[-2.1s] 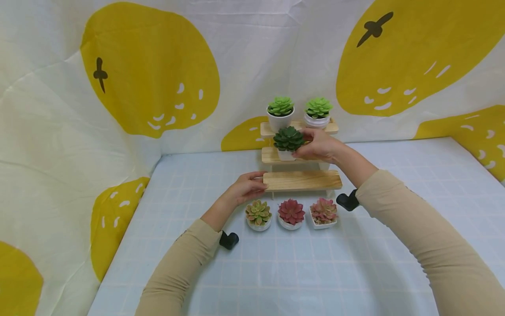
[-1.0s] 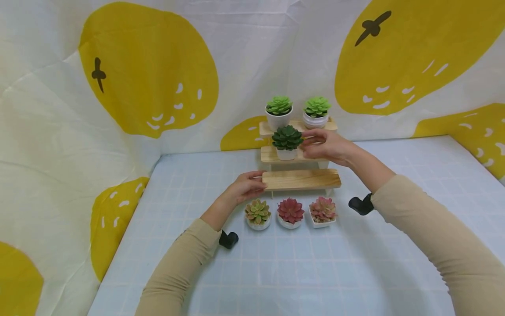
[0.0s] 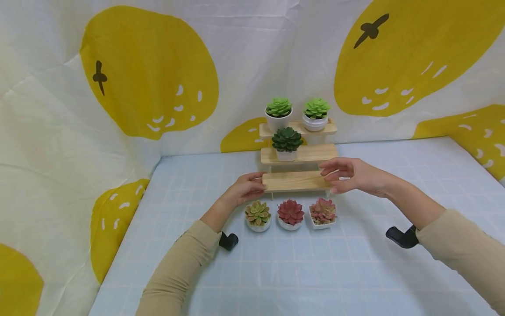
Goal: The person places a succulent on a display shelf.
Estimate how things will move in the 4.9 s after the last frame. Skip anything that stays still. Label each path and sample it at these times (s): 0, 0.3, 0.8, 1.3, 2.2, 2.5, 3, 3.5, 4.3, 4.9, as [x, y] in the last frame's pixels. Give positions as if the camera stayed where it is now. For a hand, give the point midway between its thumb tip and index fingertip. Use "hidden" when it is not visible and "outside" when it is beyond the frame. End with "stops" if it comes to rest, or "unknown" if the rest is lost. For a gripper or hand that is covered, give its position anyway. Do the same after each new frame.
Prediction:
pink succulent in square white pot: [323, 213] [323, 213] [323, 213] [323, 213] [322, 214] [322, 213] [323, 212] [327, 205] [331, 196] [332, 190]
right hand: [326, 179] [331, 188] [333, 202] [331, 210] [326, 216] [325, 217] [326, 215] [329, 207] [334, 197] [335, 191]

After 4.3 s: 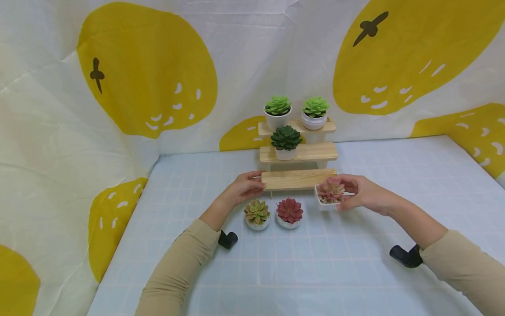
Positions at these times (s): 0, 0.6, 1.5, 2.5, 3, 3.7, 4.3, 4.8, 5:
pink succulent in square white pot: [330, 194] [331, 189] [333, 171] [328, 151] [326, 146] [323, 141] stops
right hand: [333, 196] [334, 190] [336, 172] [332, 152] [328, 147] [325, 142] stops

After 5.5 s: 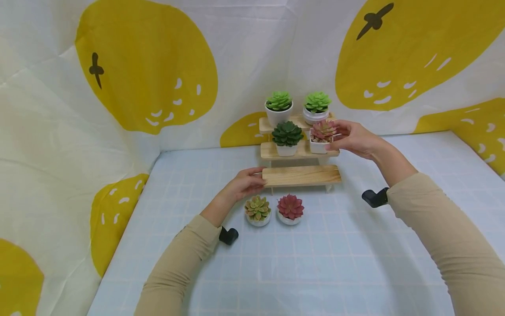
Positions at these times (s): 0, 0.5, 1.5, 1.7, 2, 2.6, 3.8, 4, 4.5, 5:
right hand: [327, 137] [335, 136] [351, 159] [344, 172] [331, 191] [299, 209] [291, 212] [291, 212] [290, 211] [290, 203]

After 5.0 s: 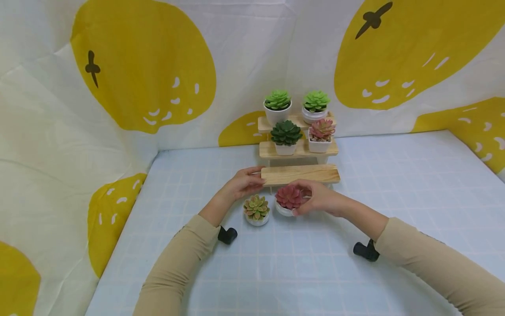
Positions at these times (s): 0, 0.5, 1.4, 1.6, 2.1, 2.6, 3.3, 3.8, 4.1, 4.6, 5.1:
red succulent in round white pot: [290, 200] [288, 189] [288, 174] [288, 173] [288, 169] stops
right hand: [289, 202] [289, 191] [288, 176] [288, 173] [289, 170] [289, 169] [290, 169] [297, 170] [304, 173] [309, 181] [301, 193]

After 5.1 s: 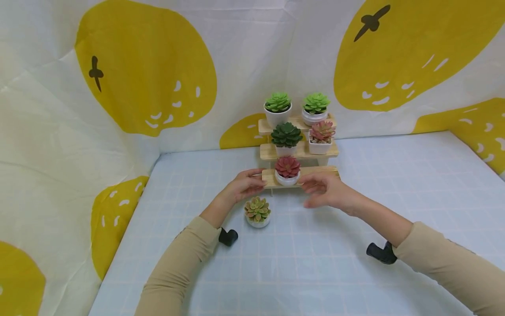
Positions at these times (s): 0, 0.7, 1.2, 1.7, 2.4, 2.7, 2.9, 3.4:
yellow-green succulent in round white pot: [257, 212] [257, 212] [257, 212] [258, 212] [268, 215] [278, 214] [287, 211] [310, 195]
right hand: [302, 194] [273, 211] [260, 214] [257, 216] [265, 220] [276, 217] [284, 214] [308, 200]

